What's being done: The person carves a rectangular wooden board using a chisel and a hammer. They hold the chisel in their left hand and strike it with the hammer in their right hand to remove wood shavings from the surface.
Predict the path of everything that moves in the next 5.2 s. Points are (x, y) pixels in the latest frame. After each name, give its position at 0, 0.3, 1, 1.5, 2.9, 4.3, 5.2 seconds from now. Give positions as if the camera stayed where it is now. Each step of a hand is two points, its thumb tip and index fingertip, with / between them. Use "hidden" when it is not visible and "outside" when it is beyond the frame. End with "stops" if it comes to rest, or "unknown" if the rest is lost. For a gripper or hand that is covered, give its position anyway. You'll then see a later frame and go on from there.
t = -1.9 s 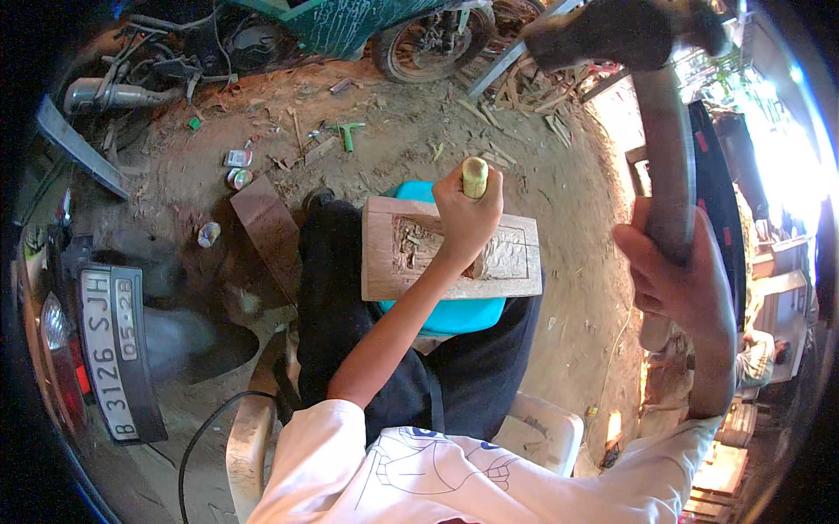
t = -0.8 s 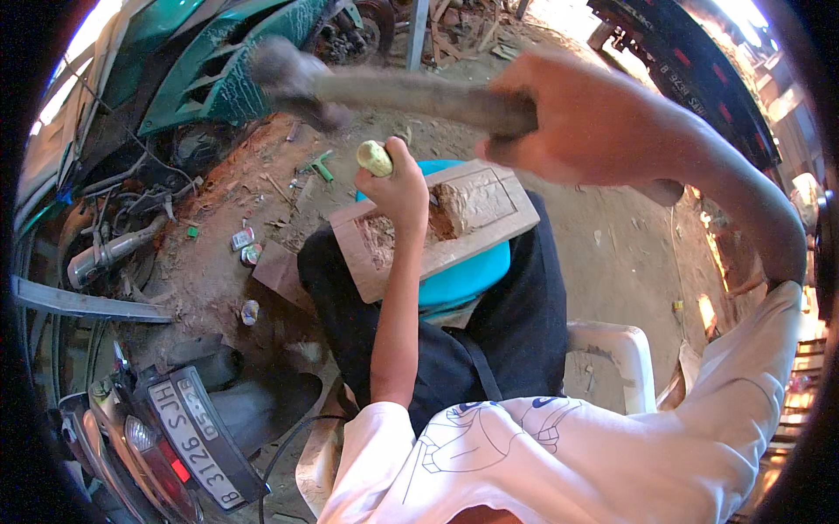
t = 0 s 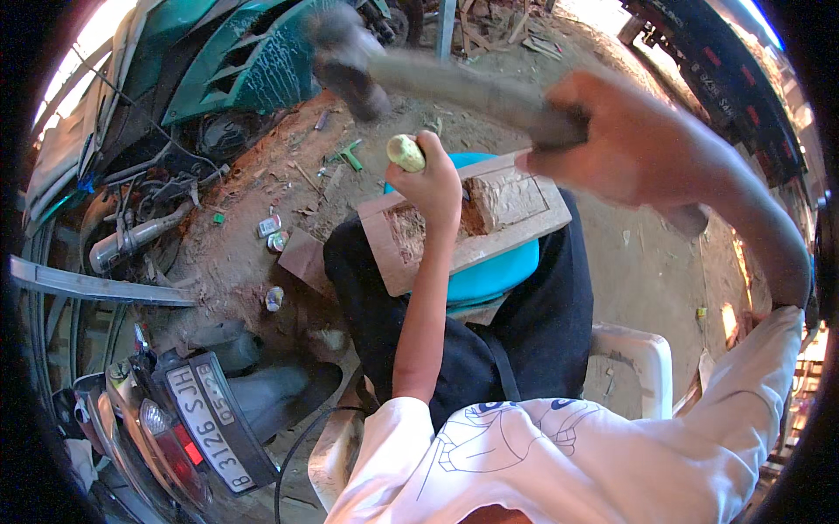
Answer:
ball-peen hammer with wooden handle: (426, 81) (438, 107) (395, 5) (458, 36) (464, 132) (630, 229) (618, 236)
left hand: (420, 130)/(425, 147) (421, 129)/(430, 149) (410, 132)/(417, 148) (428, 127)/(433, 143) (418, 130)/(426, 142) (434, 128)/(432, 146) (422, 124)/(402, 127)
right hand: (530, 167)/(561, 146) (523, 181)/(546, 133) (504, 140)/(538, 107) (550, 162)/(557, 139) (545, 200)/(564, 180) (606, 280)/(616, 295) (603, 284)/(611, 290)

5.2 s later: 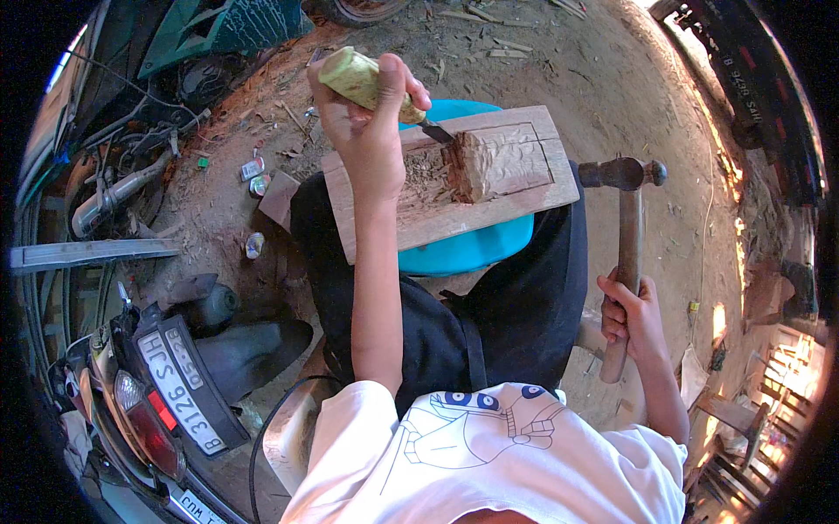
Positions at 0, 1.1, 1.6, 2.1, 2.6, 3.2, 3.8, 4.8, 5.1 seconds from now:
ball-peen hammer with wooden handle: (631, 229) (623, 235) (622, 236) (621, 236) (620, 238) (618, 240) (667, 221) (667, 251) (676, 254)
chisel with yellow-green handle: (367, 86) (363, 95) (389, 113) (384, 109) (375, 121) (382, 151) (520, 178) (564, 158) (568, 154)
left hand: (392, 63)/(369, 68) (394, 54)/(397, 90) (435, 96)/(415, 108) (443, 105)/(396, 106) (418, 74)/(409, 125) (425, 102)/(415, 150) (540, 144)/(525, 170) (582, 176)/(555, 166) (572, 173)/(561, 155)
right hand: (603, 280)/(611, 288) (599, 288)/(611, 295) (598, 289)/(612, 298) (598, 289)/(614, 300) (598, 289)/(615, 303) (597, 291)/(612, 303) (612, 288)/(625, 303) (624, 298)/(634, 319) (618, 284)/(627, 302)

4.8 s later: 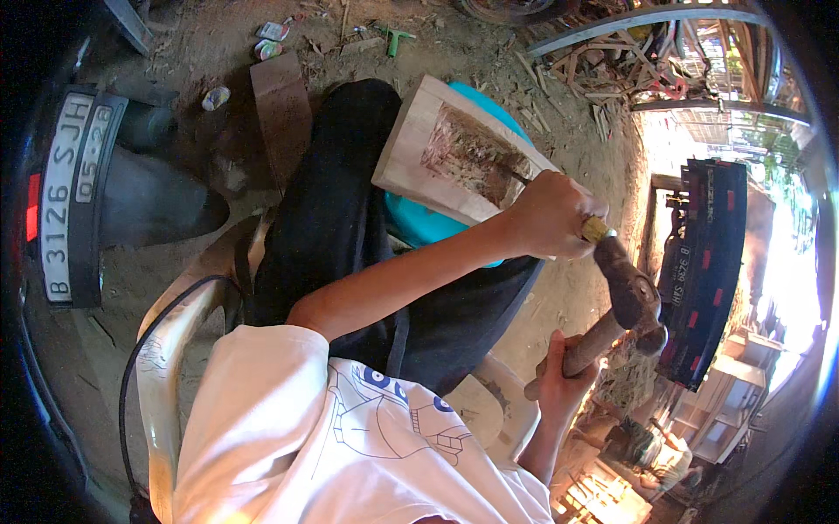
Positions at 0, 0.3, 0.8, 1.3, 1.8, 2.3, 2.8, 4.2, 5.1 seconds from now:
ball-peen hammer with wooden handle: (610, 327) (618, 332) (655, 377) (623, 321) (643, 406) (610, 346) (612, 386) (644, 381) (612, 350)
chisel with yellow-green handle: (591, 227) (593, 227) (592, 229) (585, 228) (580, 242) (573, 250) (575, 247) (571, 243) (576, 233)
left hand: (594, 246)/(581, 227) (586, 240)/(589, 224) (585, 240)/(586, 227) (578, 240)/(583, 222) (582, 252)/(583, 239) (579, 256)/(577, 242) (578, 256)/(581, 242) (574, 249)/(577, 240) (572, 242)/(580, 229)
right hand: (562, 345)/(560, 365) (564, 333)/(563, 349) (578, 350)/(578, 370) (562, 331)/(566, 350) (555, 366)/(566, 386) (541, 358)/(555, 371) (549, 352)/(561, 360) (571, 358)/(582, 376) (551, 355)/(560, 369)

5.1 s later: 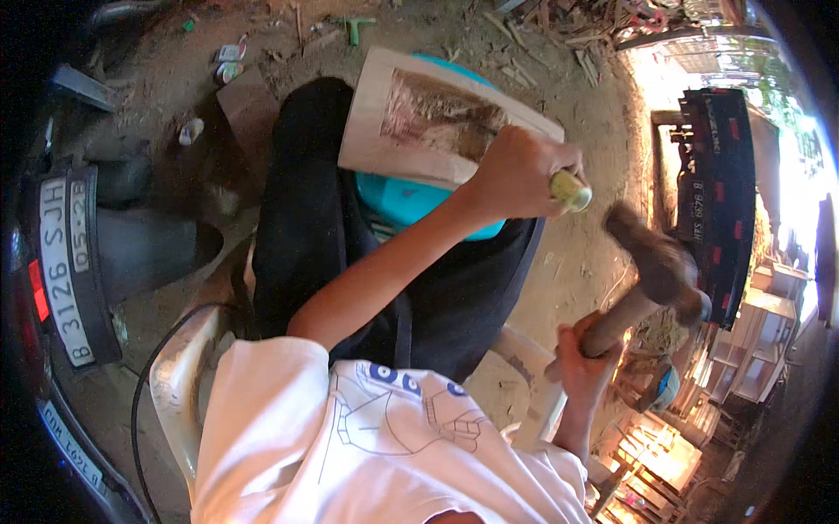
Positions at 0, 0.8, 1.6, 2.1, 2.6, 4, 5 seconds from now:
ball-peen hammer with wooden handle: (629, 310) (623, 308) (660, 353) (617, 283) (634, 340) (609, 273) (585, 246)
chisel with yellow-green handle: (566, 189) (566, 186) (565, 192) (555, 194) (559, 194) (552, 182) (519, 128)
left hand: (564, 200)/(570, 184) (574, 194)/(565, 179) (564, 199)/(566, 185) (561, 197)/(561, 182) (572, 200)/(559, 182) (562, 183)/(554, 164) (557, 142)/(545, 128)
right hand: (565, 324)/(576, 338) (560, 310)/(569, 321) (579, 327)/(588, 336) (561, 322)/(572, 333) (557, 318)/(566, 329) (555, 298)/(565, 309) (540, 286)/(551, 292)

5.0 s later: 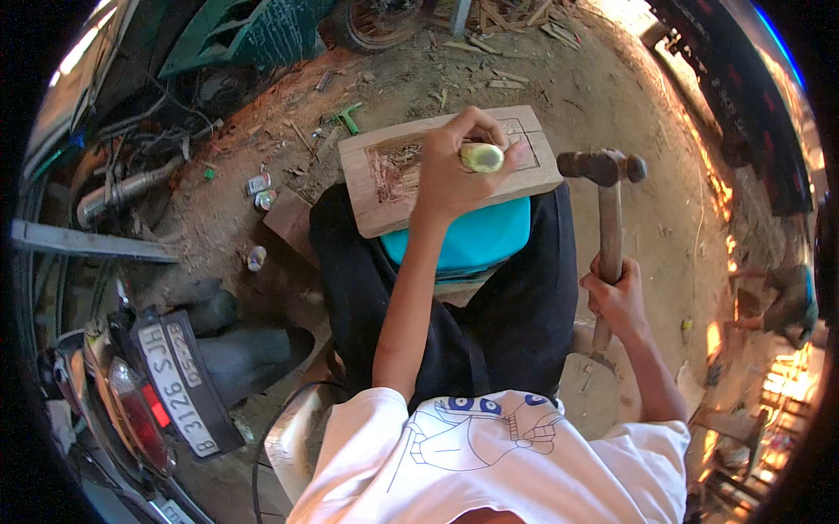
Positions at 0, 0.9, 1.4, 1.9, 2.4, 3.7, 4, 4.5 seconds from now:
ball-peen hammer with wooden handle: (610, 220) (597, 221) (600, 226) (605, 225) (606, 224) (752, 373) (714, 449) (699, 458)
chisel with yellow-green handle: (480, 157) (397, 115) (406, 156) (370, 131) (415, 185) (539, 244) (536, 247) (532, 247)
carved rectangular wooden board: (439, 169) (446, 166) (454, 194) stops
left hand: (518, 148)/(499, 144) (415, 135)/(388, 134) (406, 175)/(407, 155) (432, 108)/(414, 138) (448, 164)/(445, 180) (550, 233)/(536, 232) (548, 239)/(530, 232) (545, 238)/(530, 234)
right hand: (585, 277)/(596, 279) (576, 291)/(589, 289) (572, 306)/(590, 302) (576, 305)/(596, 297) (576, 299)/(593, 295) (683, 406)/(683, 377) unknown

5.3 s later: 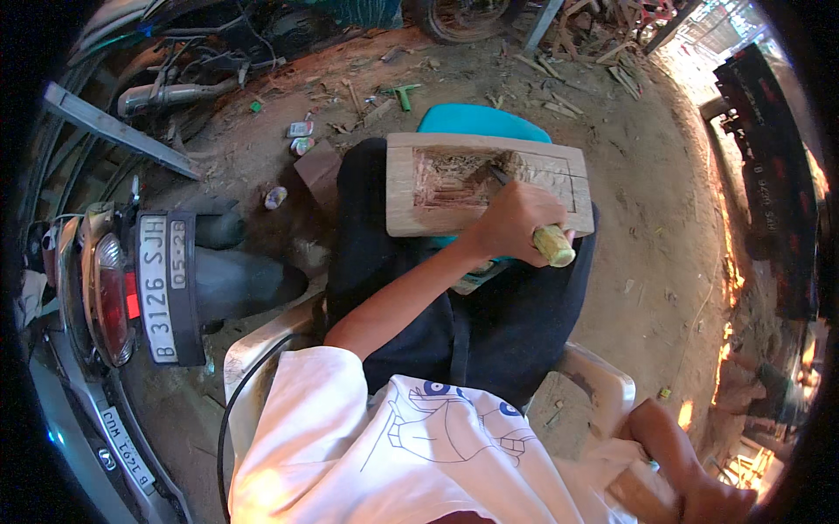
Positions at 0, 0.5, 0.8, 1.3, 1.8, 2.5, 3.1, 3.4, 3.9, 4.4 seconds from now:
ball-peen hammer with wooden handle: (645, 495) (656, 352) (612, 301) (651, 334) (637, 343) (616, 299) (637, 350) (643, 370) (627, 270) (598, 278)
chisel with yellow-green handle: (549, 242) (557, 205) (553, 200) (561, 207) (565, 211) (560, 212) (569, 212) (566, 215) (464, 86) (515, 81)
left hand: (563, 237)/(551, 230) (574, 202)/(561, 196) (568, 210)/(560, 196) (576, 215)/(565, 201) (570, 221)/(572, 203) (570, 224)/(571, 204) (580, 222)/(572, 207) (579, 224)/(572, 209) (513, 86)/(503, 107) (521, 102)/(497, 88)

